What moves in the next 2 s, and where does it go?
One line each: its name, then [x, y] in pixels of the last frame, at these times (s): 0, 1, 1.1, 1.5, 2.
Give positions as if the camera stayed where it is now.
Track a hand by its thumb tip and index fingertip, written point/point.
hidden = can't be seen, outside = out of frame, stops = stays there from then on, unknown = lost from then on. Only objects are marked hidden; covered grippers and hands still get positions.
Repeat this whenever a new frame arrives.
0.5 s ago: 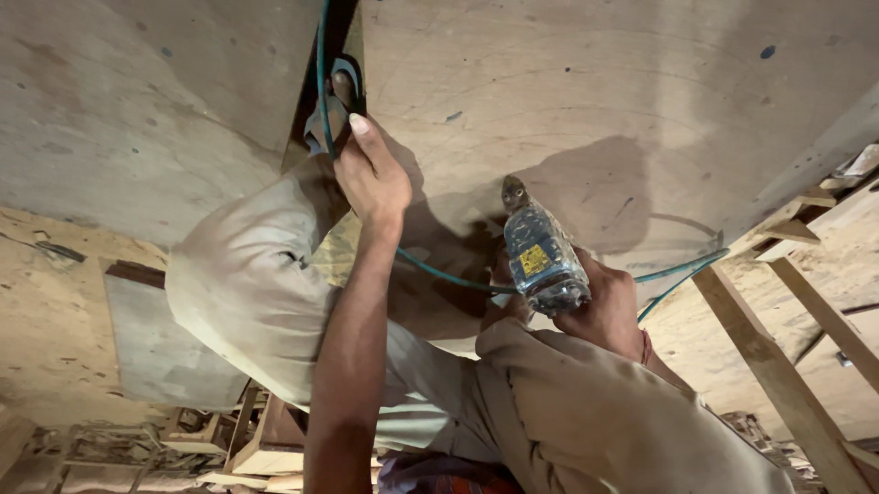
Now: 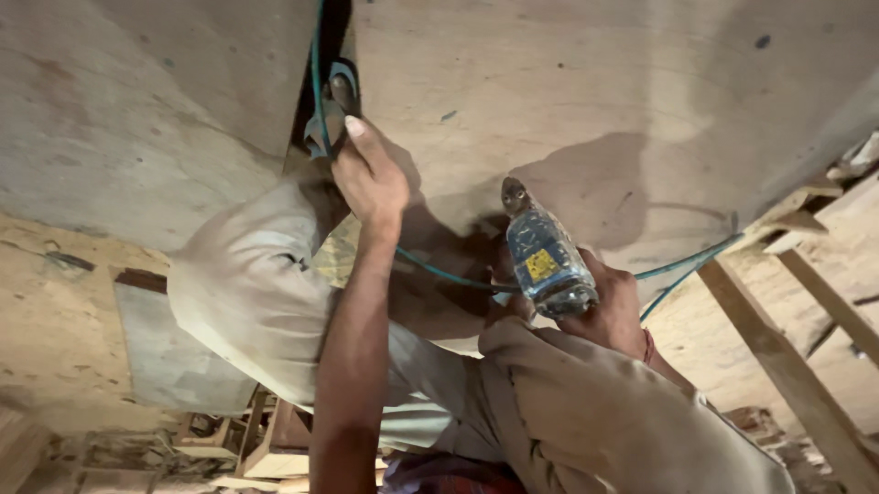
blue corded power drill with yellow label: [544, 257] [602, 256] [610, 257] [634, 265] [590, 306]
large plywood sheet: [556, 123] [526, 129] [527, 136] [509, 139] [478, 152]
left hand: [354, 120]/[376, 144] [361, 172]/[363, 184] [362, 173]/[365, 185] [350, 175]/[338, 170] [319, 186]/[326, 188]
right hand: [556, 303]/[560, 260] [591, 283]/[600, 287] [594, 288]/[603, 281] [602, 302]/[617, 276] [574, 332]/[581, 332]

